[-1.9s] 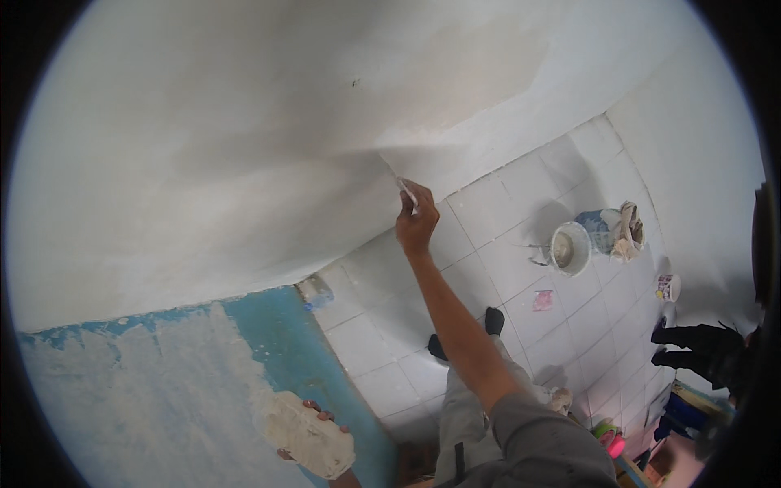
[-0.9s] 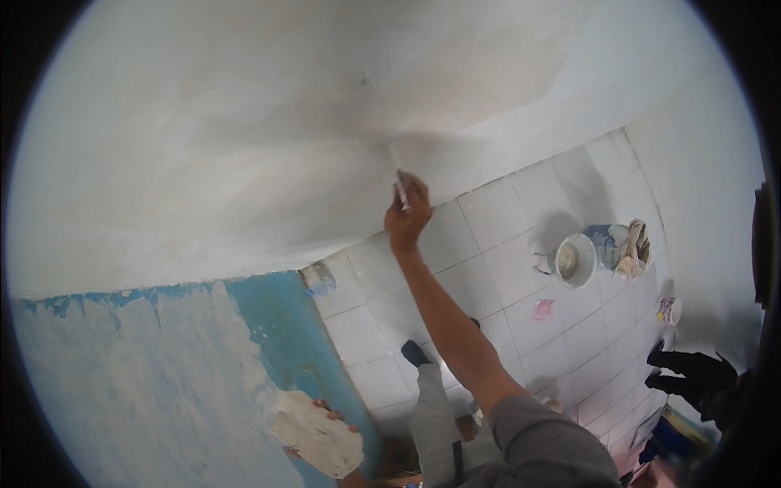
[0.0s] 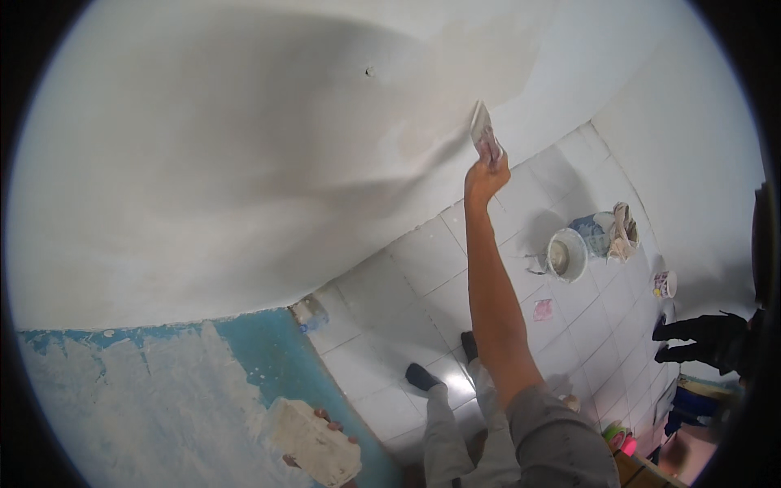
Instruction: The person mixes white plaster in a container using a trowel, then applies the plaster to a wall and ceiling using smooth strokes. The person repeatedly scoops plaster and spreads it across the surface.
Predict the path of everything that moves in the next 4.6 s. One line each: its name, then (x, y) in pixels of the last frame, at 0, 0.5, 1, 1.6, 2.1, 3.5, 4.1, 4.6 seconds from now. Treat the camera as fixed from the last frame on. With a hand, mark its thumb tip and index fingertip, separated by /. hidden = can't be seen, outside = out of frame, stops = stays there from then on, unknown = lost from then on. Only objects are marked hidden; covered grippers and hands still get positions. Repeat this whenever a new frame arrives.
pink plaster scraper: (484, 134) (426, 180) (417, 189) (389, 199) (399, 195) (439, 148) (416, 171) (499, 53)
clear rectangular plaster container: (314, 443) (310, 448) (308, 442) (299, 453) (291, 457) (285, 447) (304, 445) (301, 449)
left hand: (283, 451)/(300, 412) (280, 458)/(298, 417) (276, 453)/(295, 410) (266, 464)/(282, 421) (260, 461)/(275, 419) (252, 455)/(268, 411) (272, 455)/(288, 412) (269, 457)/(283, 414)
right hand: (483, 147)/(484, 140) (416, 193)/(420, 182) (419, 194)/(424, 182) (392, 205)/(396, 192) (411, 197)/(415, 186) (448, 153)/(447, 142) (418, 171)/(421, 160) (491, 82)/(499, 61)

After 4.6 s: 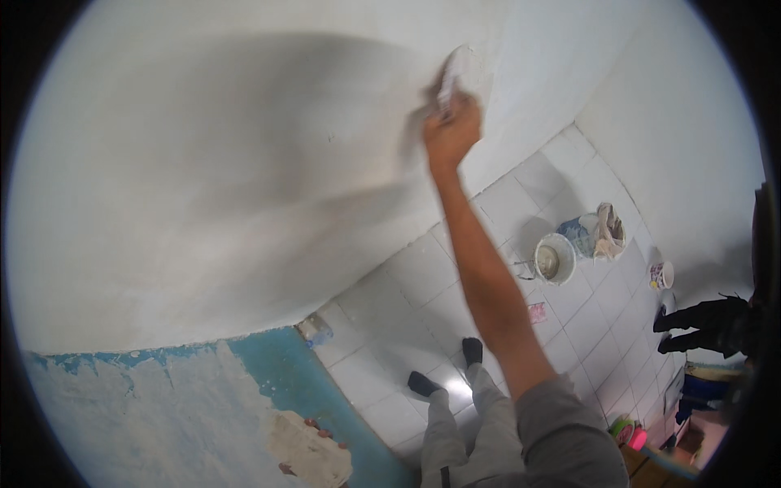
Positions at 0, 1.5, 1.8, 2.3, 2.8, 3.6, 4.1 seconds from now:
pink plaster scraper: (450, 83) (500, 106) (483, 99) (500, 75) (538, 79) (499, 107) (538, 76)
clear rectangular plaster container: (307, 450) (333, 443) (336, 446) (346, 458) (343, 454) (370, 436) (380, 425)
left hand: (279, 459)/(290, 420) (294, 449)/(311, 420) (303, 460)/(320, 420) (303, 462)/(323, 457) (311, 457)/(334, 435) (330, 442)/(342, 443) (329, 442)/(368, 427)
right hand: (446, 112)/(451, 91) (502, 115)/(500, 111) (481, 109)/(484, 98) (497, 93)/(499, 81) (530, 94)/(527, 88) (501, 116)/(502, 107) (539, 90)/(535, 88)

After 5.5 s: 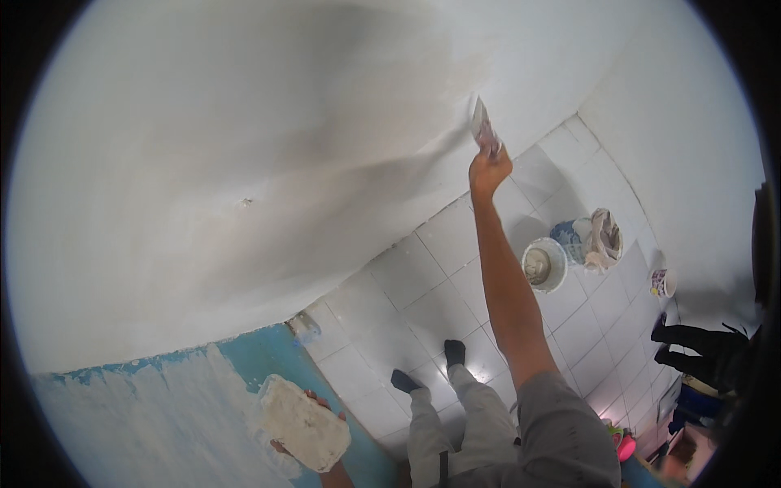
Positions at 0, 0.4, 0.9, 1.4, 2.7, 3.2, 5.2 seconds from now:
pink plaster scraper: (484, 128) (456, 132) (391, 147) (357, 151) (422, 169) (352, 247) (212, 459)
clear rectangular plaster container: (304, 423) (309, 423) (313, 429) (299, 435) (273, 439) (263, 451) (241, 460)
left hand: (270, 443)/(289, 395) (275, 444)/(296, 394) (278, 450)/(300, 403) (268, 450)/(290, 410) (247, 448)/(264, 416) (241, 462)/(251, 429) (230, 482)/(229, 435)
right hand: (476, 142)/(477, 138) (458, 137)/(457, 133) (398, 150)/(394, 133) (373, 170)/(365, 143) (417, 181)/(423, 172) (347, 252)/(349, 243) (213, 465)/(213, 457)

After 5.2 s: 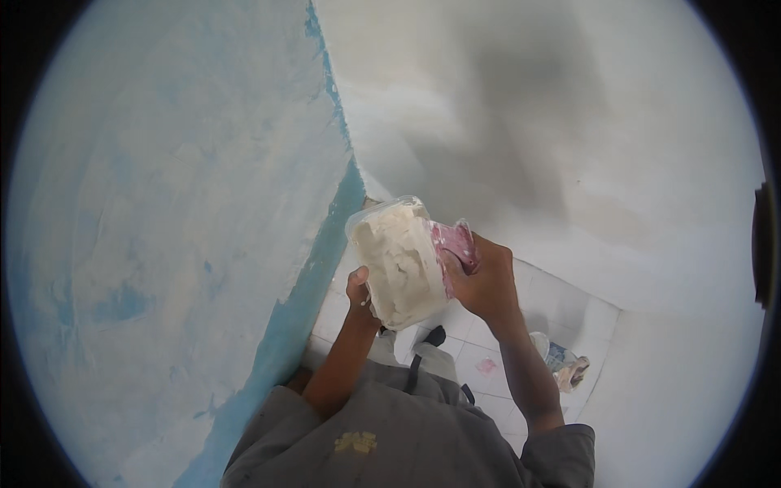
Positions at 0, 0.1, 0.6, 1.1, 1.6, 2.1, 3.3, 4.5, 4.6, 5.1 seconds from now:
pink plaster scraper: (450, 246) (460, 244) (444, 284) (459, 303) (463, 296) (470, 298) (509, 303) (497, 333) (504, 310) (582, 309)
clear rectangular plaster container: (398, 262) (416, 265) (431, 289) (439, 299) (442, 300) (440, 300) (442, 299) (429, 321) (435, 322) (443, 316)
left hand: (357, 268)/(394, 234) (379, 271)/(414, 238) (391, 287)/(434, 260) (393, 296)/(436, 263) (398, 294)/(443, 265) (391, 291)/(434, 263) (391, 303)/(431, 261) (374, 333)/(426, 271) (375, 331)/(426, 269) (384, 339)/(426, 276)
right hand: (447, 251)/(449, 245) (457, 255)/(461, 247) (448, 294)/(462, 286) (460, 307)/(467, 299) (471, 294)/(476, 288) (475, 291)/(477, 285) (508, 296)/(508, 278) (507, 348)/(505, 344) (513, 334)/(511, 328) (581, 312)/(589, 299)

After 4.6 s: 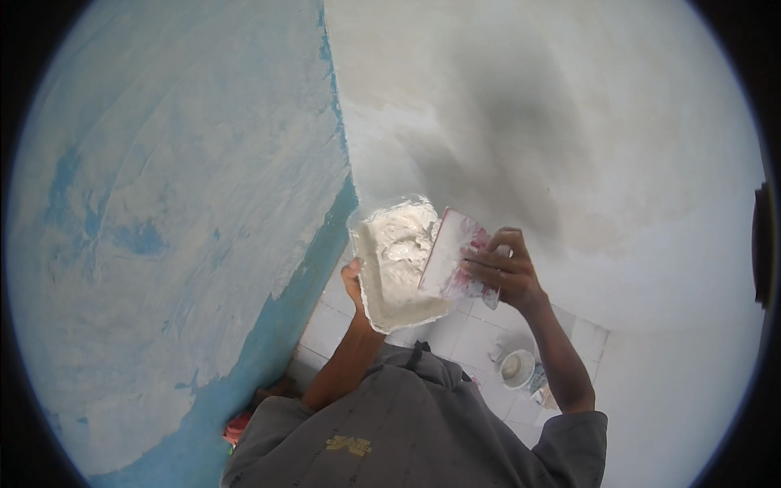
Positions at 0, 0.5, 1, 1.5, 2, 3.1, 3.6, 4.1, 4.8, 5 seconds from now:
pink plaster scraper: (458, 257) (516, 237) (448, 254) (438, 253) (401, 265) (405, 257) (448, 240) (405, 253) (418, 262) (439, 256)
left hand: (351, 260)/(395, 226) (358, 274)/(396, 236) (381, 288)/(409, 246) (365, 273)/(400, 239) (363, 278)/(402, 236) (364, 274)/(397, 238) (364, 278)/(397, 240) (362, 272)/(394, 237) (363, 281)/(398, 244) (357, 277)/(388, 241)
right hand: (470, 285)/(464, 269) (517, 241)/(520, 228) (447, 253)/(455, 243) (439, 253)/(446, 246) (409, 268)/(416, 263) (409, 262)/(417, 253) (453, 237)/(459, 235) (414, 268)/(420, 258) (423, 261)/(419, 250) (440, 247)/(439, 241)

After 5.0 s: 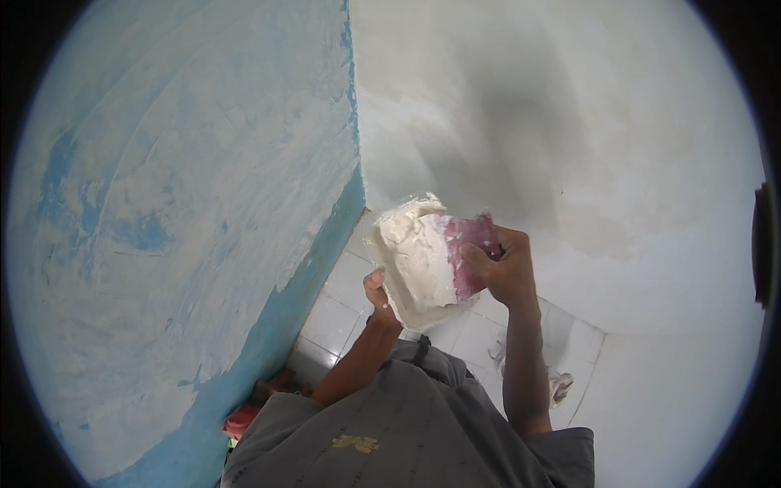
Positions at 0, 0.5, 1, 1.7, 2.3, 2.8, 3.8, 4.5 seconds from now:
pink plaster scraper: (464, 255) (474, 236) (484, 233) (441, 236) (405, 249) (415, 249) (565, 283) (632, 271)
clear rectangular plaster container: (417, 262) (411, 260) (405, 257) (401, 256) (407, 250) (410, 251) (484, 269) (489, 306)
right hand: (465, 246)/(463, 240) (477, 229)/(479, 224) (485, 227)/(490, 230) (442, 241)/(455, 243) (412, 260)/(419, 254) (417, 248)/(422, 249) (571, 282)/(570, 269) (632, 275)/(632, 274)

